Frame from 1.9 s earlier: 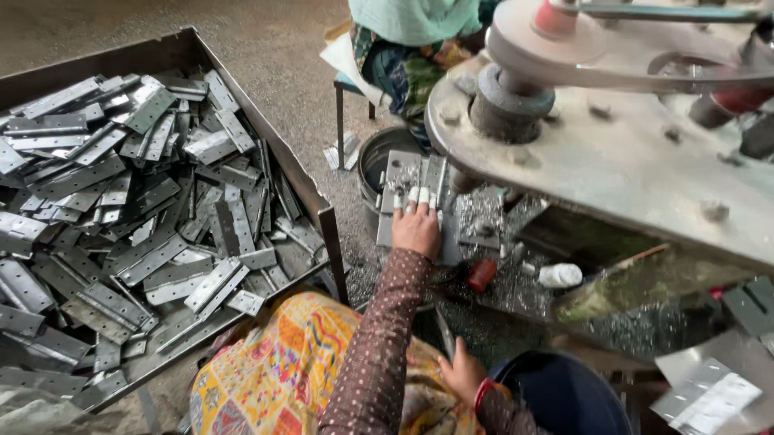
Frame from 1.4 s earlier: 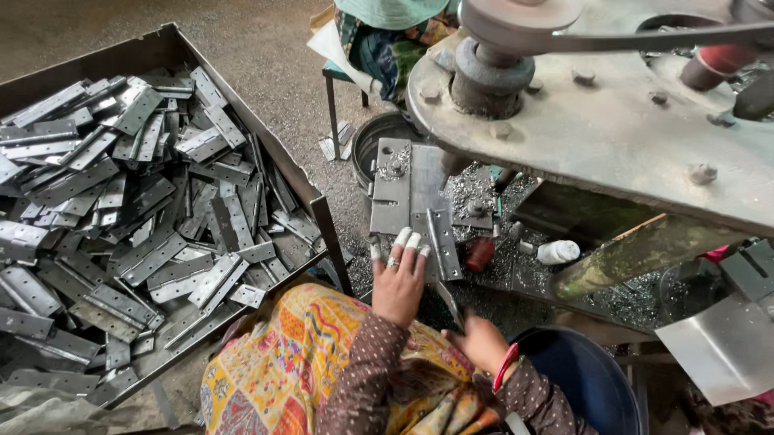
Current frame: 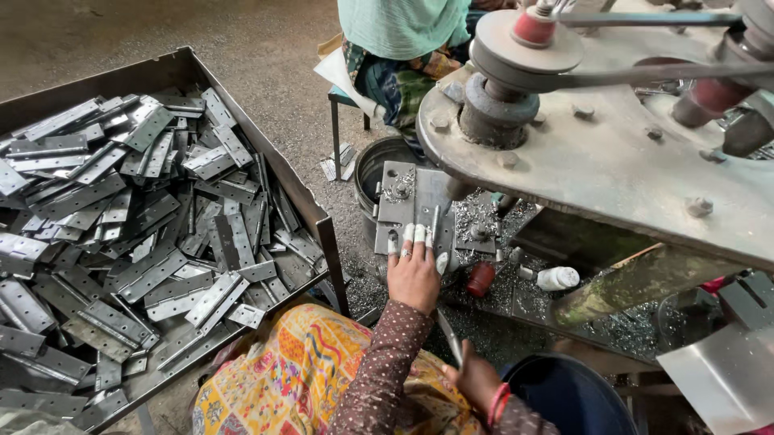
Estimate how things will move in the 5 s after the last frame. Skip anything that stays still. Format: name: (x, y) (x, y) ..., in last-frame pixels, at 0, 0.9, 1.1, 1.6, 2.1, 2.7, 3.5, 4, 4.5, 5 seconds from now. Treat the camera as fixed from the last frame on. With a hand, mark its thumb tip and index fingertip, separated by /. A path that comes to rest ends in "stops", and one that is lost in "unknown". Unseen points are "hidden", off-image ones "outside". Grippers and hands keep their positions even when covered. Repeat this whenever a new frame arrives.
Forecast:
steel hinge: (434, 232) (434, 198) (434, 201) (434, 190) (431, 192) (432, 189) (432, 189) (432, 189) (432, 189) hidden
steel hinge: (216, 302) (216, 302) (216, 302) (216, 302) (216, 302) (209, 303) (345, 228) (435, 248) (431, 225) (432, 217)
bent metal lever handle: (450, 338) (448, 336) (452, 334) (453, 331) (454, 329) (473, 326) (457, 327) (455, 329) (445, 330) (445, 341)
left hand: (431, 253)/(425, 236) (434, 234)/(430, 225) (430, 241)/(428, 228) (432, 223)/(428, 219) (440, 220)/(434, 218) (221, 302)/(214, 296) (342, 264)/(344, 241) (444, 276)/(428, 259) (428, 262)/(423, 246) (428, 249)/(424, 239)
right hand: (447, 362)/(470, 335) (442, 352)/(462, 332) (448, 357)/(474, 329) (448, 362)/(469, 340) (441, 354)/(458, 343) (462, 360)/(478, 347) (451, 354)/(471, 345) (445, 354)/(464, 333) (440, 361)/(460, 337) (438, 362)/(458, 341)

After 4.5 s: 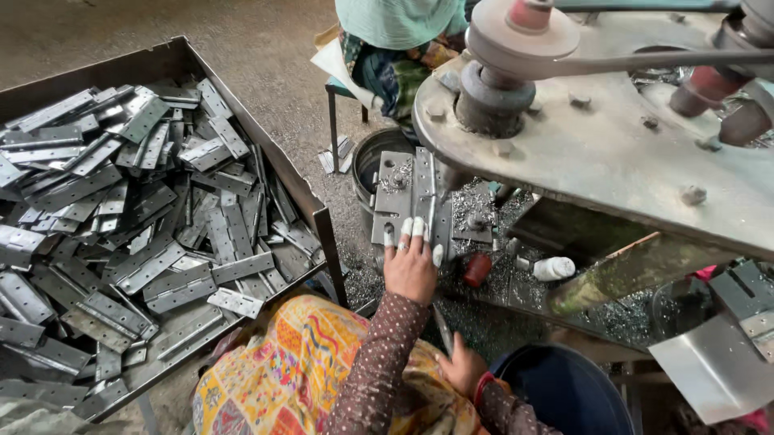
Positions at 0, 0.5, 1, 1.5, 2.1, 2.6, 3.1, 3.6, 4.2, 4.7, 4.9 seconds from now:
steel hinge: (431, 225) (431, 217) (435, 202) (434, 191) (436, 257) (422, 232) (434, 228) (434, 225) (433, 210) (433, 205) (433, 189)
left hand: (427, 262)/(423, 247) (427, 250)/(423, 240) (432, 237)/(429, 229) (428, 221)/(425, 219) (426, 287)/(427, 264) (433, 254)/(433, 230) (441, 255)/(428, 239) (428, 252)/(424, 238) (430, 243)/(426, 232) (428, 243)/(426, 235) (428, 225)/(426, 217)

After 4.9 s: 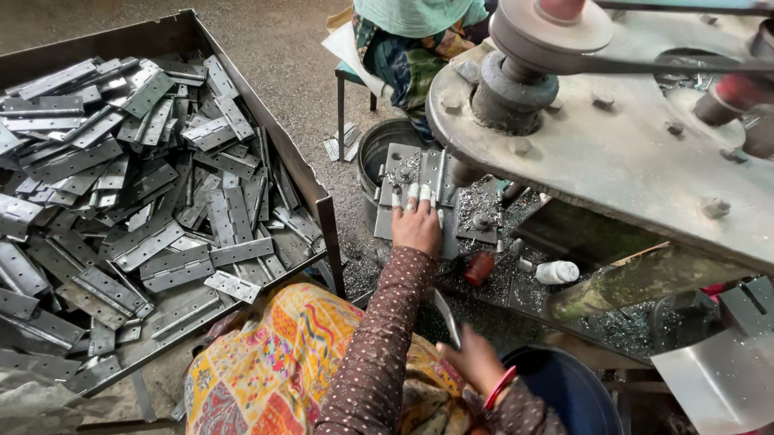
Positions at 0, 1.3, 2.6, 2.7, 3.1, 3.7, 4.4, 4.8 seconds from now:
steel hinge: (232, 286) (200, 297) (422, 237) (425, 232) (436, 236) (433, 225) (435, 196) (438, 193)
bent metal lever handle: (447, 318) (465, 321) (449, 320) (450, 320) (451, 319) (446, 333) (450, 315) (443, 330)
left hand: (431, 215)/(429, 206) (229, 308)/(196, 297) (426, 273)/(408, 247) (437, 262)/(415, 244) (446, 267)/(427, 254) (432, 257)/(426, 241) (432, 236)/(428, 227) (430, 237)/(429, 227)
right hand: (442, 344)/(462, 328) (458, 351)/(473, 339) (438, 346)/(461, 333) (437, 345)/(464, 322) (439, 344)/(459, 331) (440, 356)/(462, 335) (444, 347)/(465, 329) (440, 359)/(463, 334)

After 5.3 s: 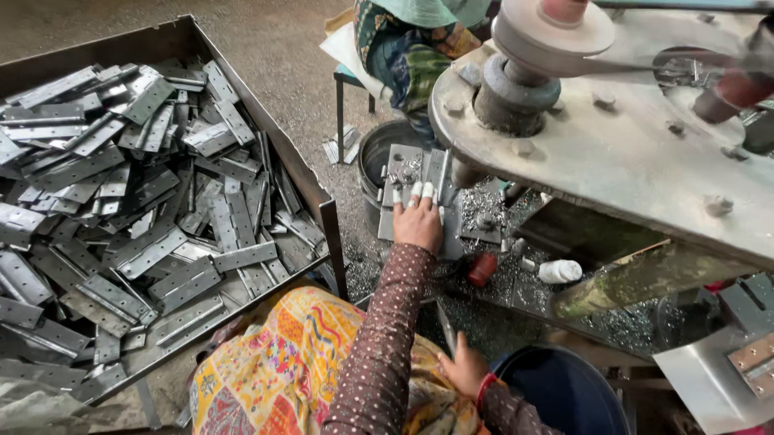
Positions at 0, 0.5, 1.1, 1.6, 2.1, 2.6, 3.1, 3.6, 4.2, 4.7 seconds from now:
steel hinge: (440, 179) (447, 249) (419, 220) (431, 225) (442, 220) (441, 224) (441, 205) (448, 190) (446, 176) (446, 176)
bent metal lever handle: (446, 329) (454, 308) (455, 318) (450, 329) (459, 321) (452, 332) (451, 330) (452, 330) (465, 331) (483, 325)
left hand: (434, 216)/(432, 211) (435, 270)/(437, 255) (417, 239)/(407, 220) (439, 252)/(428, 241) (440, 248)/(432, 233) (435, 248)/(432, 235) (436, 247)/(433, 235) (442, 242)/(439, 228) (441, 234)/(442, 226) (252, 268)/(248, 252)
right hand: (439, 356)/(462, 332) (470, 324)/(480, 306) (463, 336)/(475, 318) (447, 357)/(466, 335) (451, 348)/(473, 333) (452, 361)/(467, 349) (443, 357)/(467, 333) (446, 357)/(467, 334) (454, 359)/(473, 341) (467, 351)/(487, 339)

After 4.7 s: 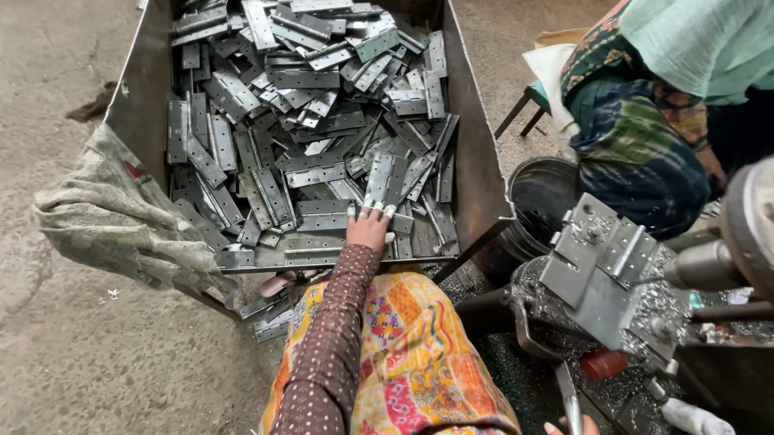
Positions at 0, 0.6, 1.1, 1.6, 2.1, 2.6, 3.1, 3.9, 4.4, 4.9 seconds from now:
steel hinge: (387, 221) (382, 213) (579, 233) (590, 281) (616, 284) (618, 277) (619, 267) (628, 241) (628, 233) (615, 248)
bent metal lever handle: (567, 394) (578, 398) (555, 382) (554, 378) (556, 376) (545, 371) (539, 377) (535, 377) (540, 366) (548, 370)
left hand: (388, 225)/(391, 209) (389, 213)/(393, 200) (524, 260)/(538, 248) (562, 304)/(578, 275) (601, 319)/(596, 292) (592, 301)/(594, 283) (586, 293)/(588, 280) (600, 268)/(598, 263) (597, 262)/(591, 258) (581, 281)/(582, 274)
right hand: (539, 408)/(562, 408) (543, 409)/(563, 409) (539, 406)/(559, 410) (535, 397)/(560, 398) (538, 397)/(561, 396) (527, 399)/(555, 395) (523, 395)/(549, 392) (524, 397)/(549, 393) (523, 393)/(547, 387) (541, 390)/(563, 386)

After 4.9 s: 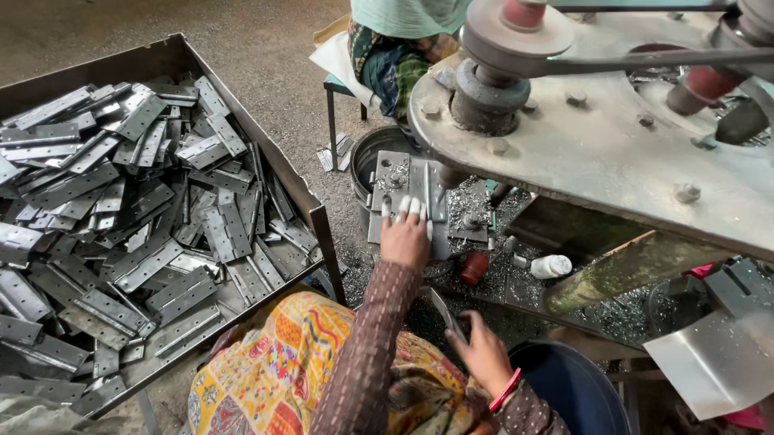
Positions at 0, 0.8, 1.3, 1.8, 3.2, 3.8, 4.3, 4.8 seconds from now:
steel hinge: (426, 193) (414, 216) (427, 220) (431, 211) (434, 180) (410, 191) stops
steel hinge: (180, 295) (180, 295) (180, 295) (180, 295) (180, 295) (180, 295) (189, 294) (289, 259)
bent metal lever handle: (447, 317) (449, 317) (445, 323) (451, 317) (445, 330) (464, 322) (480, 315) (446, 316)
left hand: (420, 233)/(421, 227) (425, 240)/(420, 220) (427, 253)/(419, 236) (427, 246)/(423, 230) (432, 212)/(430, 208) (214, 294)/(197, 278) (197, 291)/(190, 277) (271, 270)/(249, 254)
right hand: (448, 337)/(466, 322) (447, 334)/(463, 315) (443, 345)/(458, 327) (446, 345)/(469, 332) (436, 350)/(456, 333) unknown

